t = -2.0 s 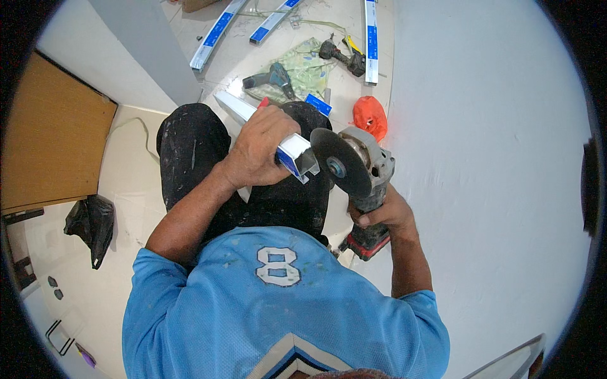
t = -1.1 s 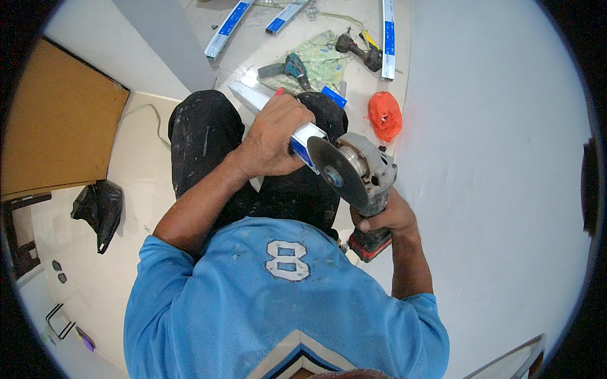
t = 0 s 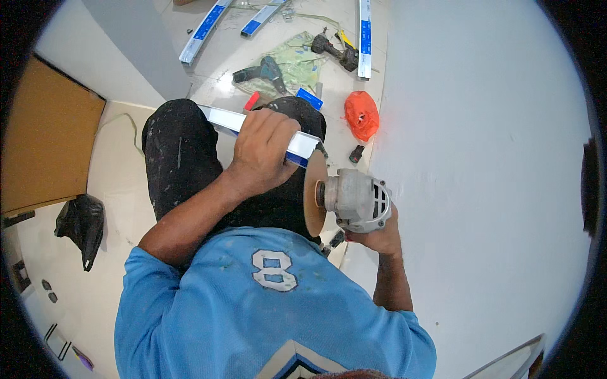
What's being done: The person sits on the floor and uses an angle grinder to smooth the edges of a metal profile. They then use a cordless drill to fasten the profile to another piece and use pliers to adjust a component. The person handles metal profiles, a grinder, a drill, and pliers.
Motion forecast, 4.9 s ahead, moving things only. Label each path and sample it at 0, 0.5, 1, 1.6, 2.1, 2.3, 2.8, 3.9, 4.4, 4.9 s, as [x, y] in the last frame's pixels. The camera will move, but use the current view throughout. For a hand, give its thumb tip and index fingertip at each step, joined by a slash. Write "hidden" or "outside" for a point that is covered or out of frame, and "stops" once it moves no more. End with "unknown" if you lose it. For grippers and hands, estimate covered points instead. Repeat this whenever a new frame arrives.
right hand: [343, 231]/[352, 198] [342, 225]/[351, 190] [342, 229]/[350, 191] [337, 222]/[349, 185] [340, 223]/[349, 185] [338, 222]/[349, 185] [338, 222]/[348, 185] [344, 235]/[350, 198] [340, 233]/[348, 194] [344, 227]/[355, 195]

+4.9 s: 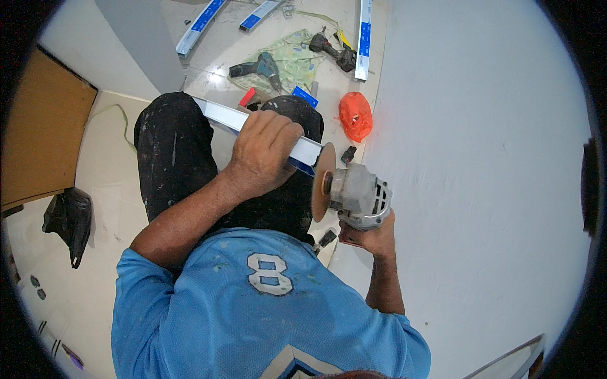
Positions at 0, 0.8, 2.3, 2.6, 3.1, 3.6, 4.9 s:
cordless angle grinder: [357, 197] [345, 201] [346, 201] [345, 199] [379, 171] [361, 165] [355, 164]
right hand: [340, 232]/[351, 200] [336, 234]/[345, 199] [333, 232]/[343, 201] [332, 229]/[343, 199] [353, 202]/[373, 181] [343, 190]/[366, 168] [336, 192]/[359, 172]

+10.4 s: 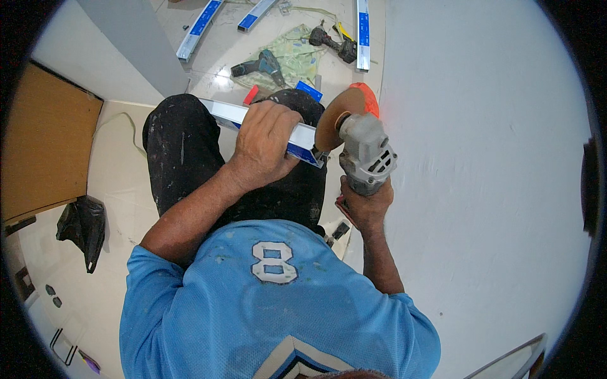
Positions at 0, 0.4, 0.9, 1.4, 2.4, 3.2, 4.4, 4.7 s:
cordless angle grinder: [363, 155] [360, 155] [359, 156] [360, 157] [361, 158] [362, 160] [371, 166] [372, 167]
right hand: [340, 183]/[367, 158] [340, 181]/[366, 158] [342, 184]/[372, 154] [343, 184]/[370, 157] [342, 185]/[372, 156] [344, 187]/[369, 164] [350, 192]/[375, 171] [351, 193]/[376, 170]

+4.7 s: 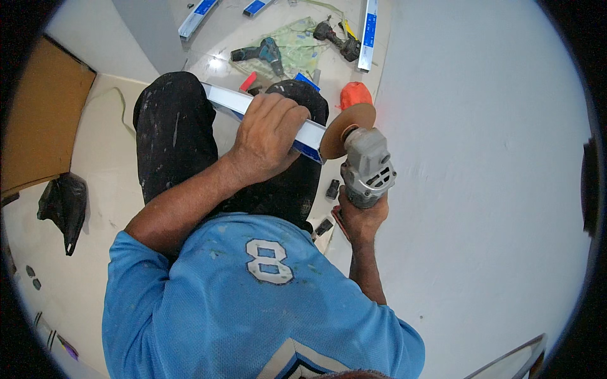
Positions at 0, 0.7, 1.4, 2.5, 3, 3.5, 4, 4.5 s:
cordless angle grinder: [365, 168] [365, 168] [372, 169] [348, 195] [348, 196] [351, 192] [384, 164] [374, 160]
right hand: [342, 192]/[368, 172] [340, 191]/[368, 172] [346, 190]/[372, 175] [329, 226]/[347, 197] [327, 226]/[345, 197] [332, 225]/[345, 199] [359, 185]/[380, 171] [349, 180]/[372, 168]

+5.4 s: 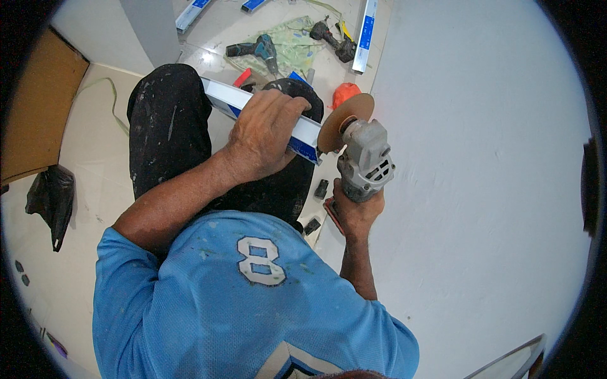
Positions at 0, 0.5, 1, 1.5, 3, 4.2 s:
cordless angle grinder: [362, 161] [361, 162] [364, 163] [359, 164] [357, 172] [323, 108]
metal profile with blue label: [263, 117] [262, 116] [262, 116] [263, 117] [228, 69] [204, 26]
left hand: [294, 142]/[306, 106] [293, 142]/[305, 106] [293, 142]/[306, 106] [292, 142]/[306, 105] [252, 91]/[241, 55] [201, 9]/outside
right hand: [336, 183]/[362, 166] [334, 182]/[357, 170] [334, 183]/[361, 170] [332, 183]/[357, 171] [358, 171]/[346, 175] [318, 107]/[318, 110]

